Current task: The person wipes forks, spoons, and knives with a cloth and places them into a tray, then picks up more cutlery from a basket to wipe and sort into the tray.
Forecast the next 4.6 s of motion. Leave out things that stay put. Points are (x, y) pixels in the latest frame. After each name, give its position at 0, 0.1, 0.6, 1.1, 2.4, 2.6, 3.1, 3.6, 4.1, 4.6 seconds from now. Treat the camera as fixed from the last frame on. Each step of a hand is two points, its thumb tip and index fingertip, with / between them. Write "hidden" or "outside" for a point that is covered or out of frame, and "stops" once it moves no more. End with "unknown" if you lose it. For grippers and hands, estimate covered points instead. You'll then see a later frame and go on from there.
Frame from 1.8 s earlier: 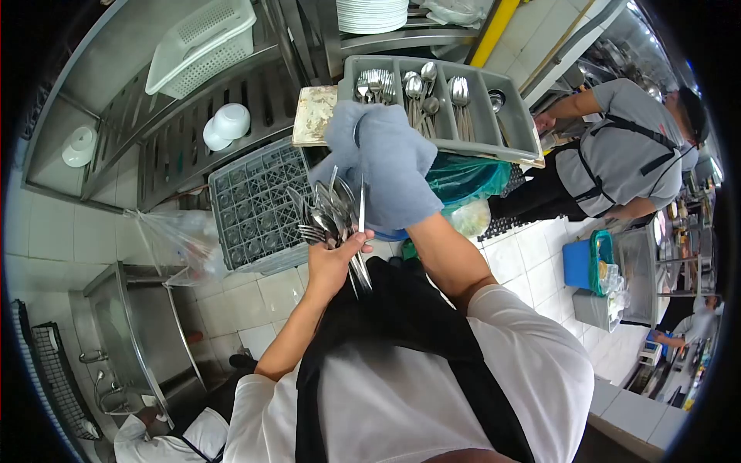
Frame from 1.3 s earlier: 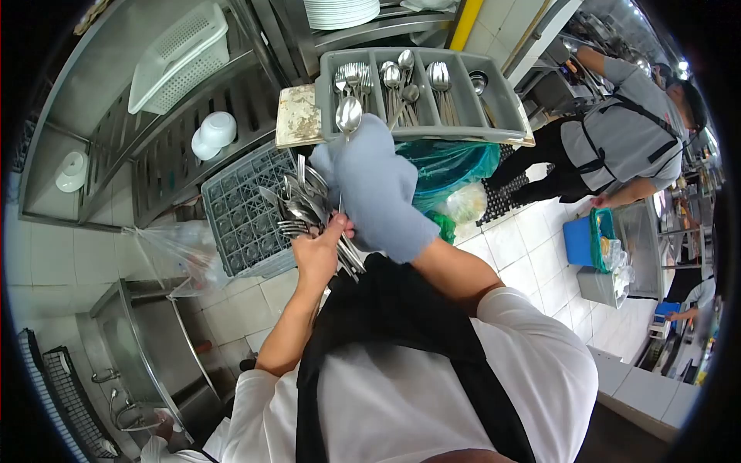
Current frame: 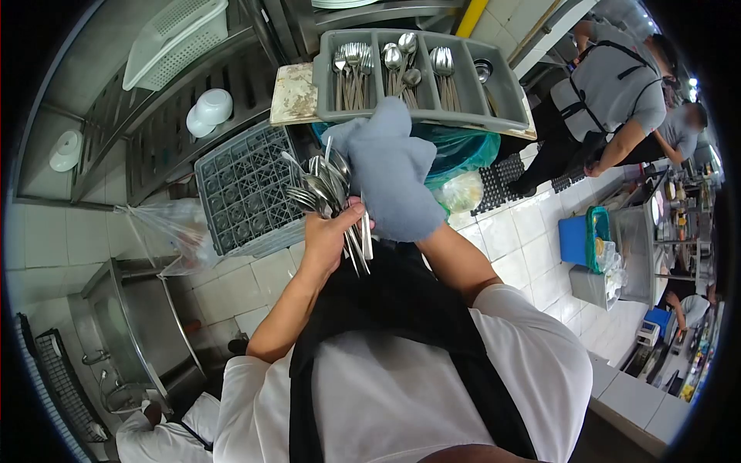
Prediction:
blue-grey cloth: (389, 169) (390, 164) (375, 170) (391, 169) (383, 171) (384, 151) (377, 182) (410, 147) (391, 180) (382, 170)
bunch of cutlery: (329, 194) (328, 196) (313, 194) (316, 192) (319, 185) (324, 188) (310, 188) (323, 188) (320, 183) (315, 189)
metal spoon: (365, 214) (365, 205) (346, 180) (365, 145) (396, 78) (396, 78) (396, 78) hidden hidden hidden
metal spoon: hidden hidden hidden hidden (351, 210) (360, 184) (344, 130) (404, 75) (394, 79) (394, 79)
metal fork: hidden hidden hidden hidden hidden hidden hidden (343, 176) (352, 175) (342, 195)
left hand: (360, 203)/(360, 200) (361, 205)/(362, 201) (343, 199)/(345, 198) (352, 203)/(343, 191) (352, 190)/(350, 189) (358, 202)/(356, 198) (343, 197)/(340, 196) (349, 202)/(353, 188) (352, 191)/(350, 190) (347, 201)/(342, 198)
right hand: (363, 175)/(366, 163) (364, 161)/(368, 150) (357, 108)/(357, 122) (369, 120)/(360, 127) (351, 172)/(346, 148) (358, 138)/(361, 118) (330, 158)/(342, 157) (400, 146)/(403, 143) (353, 166)/(351, 132) (352, 163)/(346, 146)

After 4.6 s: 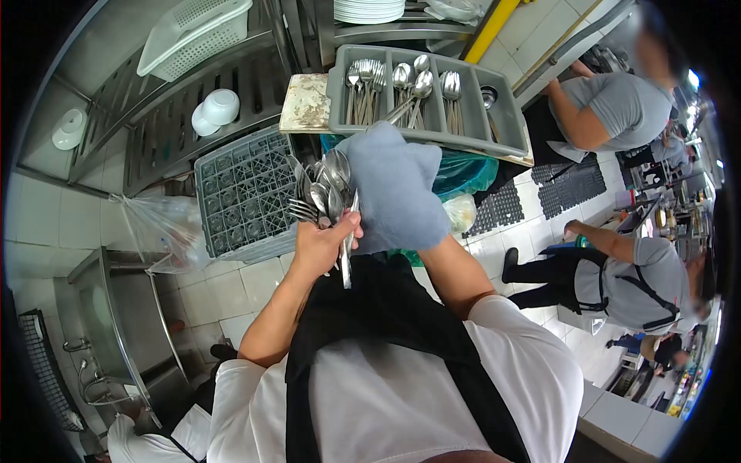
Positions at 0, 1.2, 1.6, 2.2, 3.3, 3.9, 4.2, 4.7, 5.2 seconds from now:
blue-grey cloth: (394, 185) (385, 218) (386, 183) (382, 199) (381, 191) (366, 207) (369, 206) (359, 200) (381, 159)
bunch of cutlery: (325, 198) (314, 192) (318, 206) (314, 201) (305, 199) (294, 194) (297, 203) (297, 201) (316, 213)
metal fork: (354, 206) (358, 137) (366, 98) (366, 98) hidden hidden hidden hidden hidden
metal fork: hidden hidden hidden hidden (337, 182) (337, 141) (343, 135) (356, 97) hidden
metal spoon: hidden hidden hidden hidden hidden hidden (317, 215) (324, 229) (355, 178)
left hand: (356, 213)/(351, 209) (346, 202)/(345, 203) (344, 218)/(348, 212) (344, 210)/(344, 210) (333, 210)/(333, 211) (326, 201)/(327, 202) (329, 214)/(332, 208) (329, 210)/(333, 202) (348, 225)/(349, 222)
right hand: (366, 176)/(362, 159) (351, 205)/(360, 185) (354, 181)/(357, 173) (352, 183)/(355, 189) (351, 170)/(352, 155) (333, 196)/(332, 182) (344, 196)/(348, 187) (326, 202)/(324, 170) (334, 145)/(358, 120)

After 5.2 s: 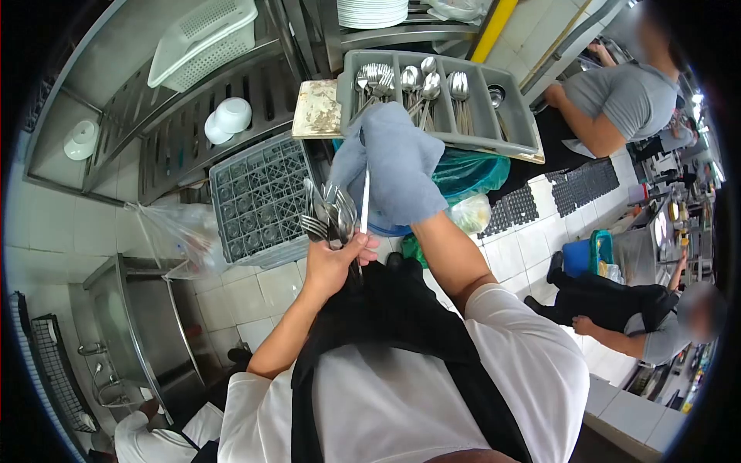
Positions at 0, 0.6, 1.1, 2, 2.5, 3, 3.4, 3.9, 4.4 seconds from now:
blue-grey cloth: (391, 166) (399, 226) (447, 153) (433, 164) (372, 201) (396, 163) (363, 196) (331, 247) (356, 187)
bunch of cutlery: (330, 220) (321, 207) (336, 216) (299, 204) (296, 209) (291, 216) (302, 219) (283, 208) (281, 211)
metal spoon: (366, 185) (376, 153) (422, 97) hidden hidden hidden hidden hidden hidden
metal fork: hidden hidden (362, 224) (326, 200) (336, 205) (322, 200) (327, 200) (298, 168) (343, 104)
left hand: (362, 231)/(362, 228) (352, 213)/(352, 214) (358, 236)/(366, 224) (327, 215)/(331, 209) (331, 215)/(334, 216) (322, 228)/(325, 228) (322, 235)/(328, 235) (306, 226)/(309, 229) (300, 228)/(310, 218)
right hand: (344, 154)/(367, 126) (373, 224)/(374, 219) (418, 147)/(426, 149) (424, 169)/(417, 128) (341, 203)/(339, 192) (374, 152)/(373, 149) (315, 202)/(309, 179) (298, 227)/(299, 218) (330, 191)/(331, 170)

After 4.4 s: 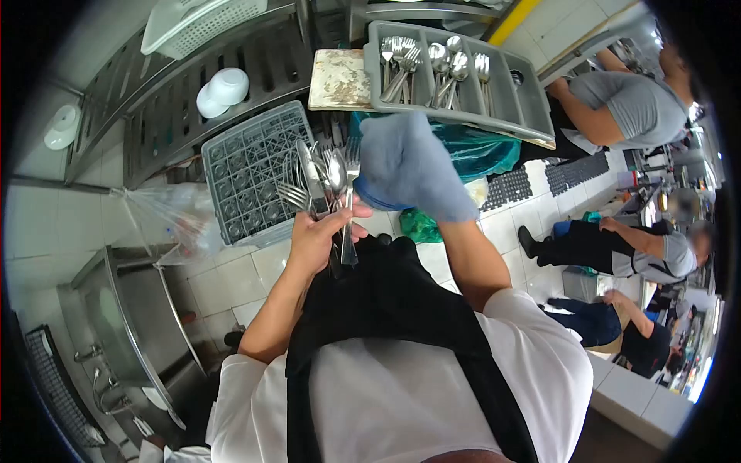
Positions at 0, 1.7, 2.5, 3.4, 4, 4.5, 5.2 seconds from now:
blue-grey cloth: (410, 164) (430, 211) (390, 187) (426, 176) (426, 151) (425, 199) (440, 164)
bunch of cutlery: (322, 189) (353, 169) (317, 180) (343, 187) (349, 190) (354, 183) (364, 175)
metal fork: (350, 194) (427, 128) (392, 75) hidden hidden hidden hidden
metal fork: hidden hidden (351, 202) (393, 164) (418, 78) hidden hidden
metal spoon: hidden hidden (333, 185) (355, 201) (368, 197) (382, 183) (398, 186)
left hand: (346, 208)/(353, 196) (386, 182)/(386, 187) (352, 193)/(352, 191) (369, 201)/(374, 204) (371, 207)/(376, 204) (380, 199)/(380, 197) (396, 194)/(395, 201)
right hand: (381, 167)/(383, 145) (388, 191)/(395, 190) (347, 188)/(345, 161) (374, 186)/(373, 161) (405, 163)/(415, 155) (395, 203)/(399, 170) (405, 165)/(414, 155)

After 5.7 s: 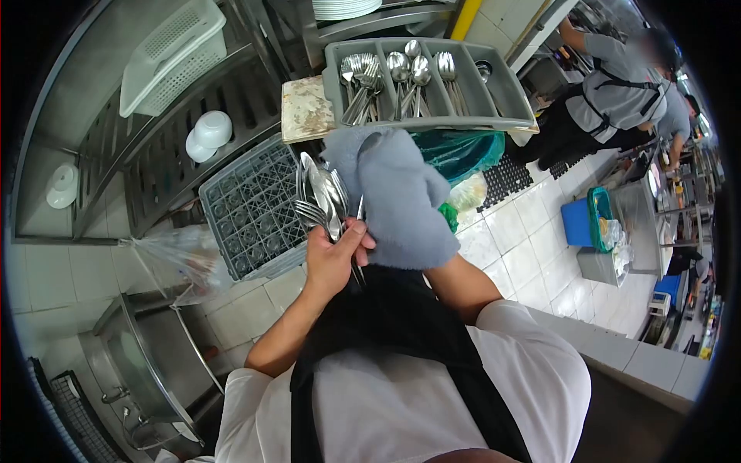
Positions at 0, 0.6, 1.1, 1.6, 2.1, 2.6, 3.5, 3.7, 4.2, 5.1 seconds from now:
blue-grey cloth: (398, 197) (418, 223) (454, 154) (418, 190) (413, 181) (420, 179) (378, 212) (376, 203) (371, 191) (403, 202)
bunch of cutlery: (324, 204) (336, 194) (340, 201) (336, 200) (334, 206) (347, 204) (329, 202) (321, 217) (319, 208) (320, 199)
metal spoon: (360, 194) (416, 145) (420, 84) hidden hidden hidden hidden hidden hidden hidden
metal spoon: hidden hidden (363, 208) (380, 199) (375, 199) (393, 174) hidden hidden hidden (400, 87)
left hand: (358, 220)/(360, 225) (368, 211)/(371, 221) (366, 219)/(372, 212) (361, 210)/(367, 217) (368, 219)/(370, 224) (372, 220)/(377, 225) (351, 213)/(358, 215) (348, 225)/(357, 230) (340, 230)/(343, 233) (355, 215)/(360, 222)
right hand: (364, 218)/(370, 219) (375, 220)/(384, 186) (423, 149)/(430, 143) (381, 183)/(394, 160) (380, 164)/(385, 154) (390, 122)/(371, 155) (345, 212)/(347, 206) (336, 217)/(339, 210) (344, 195)/(346, 184) (367, 201)/(377, 195)

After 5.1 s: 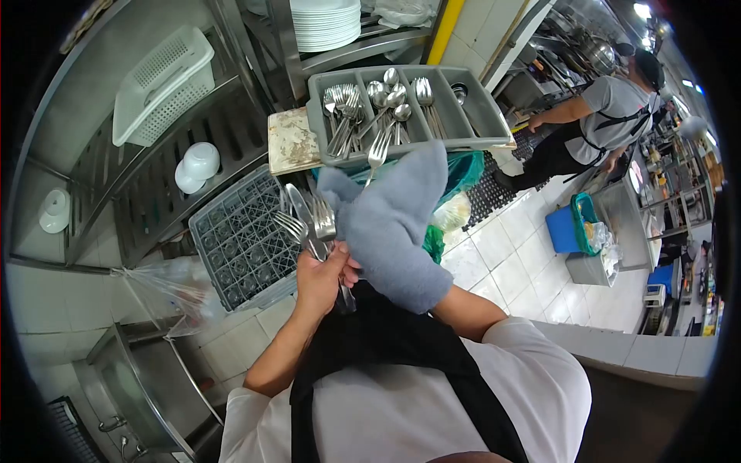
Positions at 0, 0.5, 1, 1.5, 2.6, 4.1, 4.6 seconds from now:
blue-grey cloth: (389, 226) (378, 197) (371, 208) (376, 224) (362, 233) (370, 220) (371, 214)
bunch of cutlery: (310, 227) (303, 238) (304, 229) (305, 236) (303, 245) (286, 246) (303, 237)
metal fork: (373, 171) (337, 126) hidden hidden hidden hidden hidden
metal fork: hidden (333, 244) (335, 235) (342, 218) hidden hidden hidden
left hand: (344, 241)/(349, 247) (329, 250)/(334, 241) (334, 245)/(337, 251) (332, 246)/(339, 253) (334, 251)/(337, 260) (316, 251)/(323, 247) (327, 255)/(337, 258)
right hand: (355, 226)/(364, 220) (349, 193)/(356, 188) (355, 216)/(352, 202) (333, 238)/(345, 224) (334, 249)/(328, 220) (336, 222)/(341, 211) (331, 224)/(335, 219)

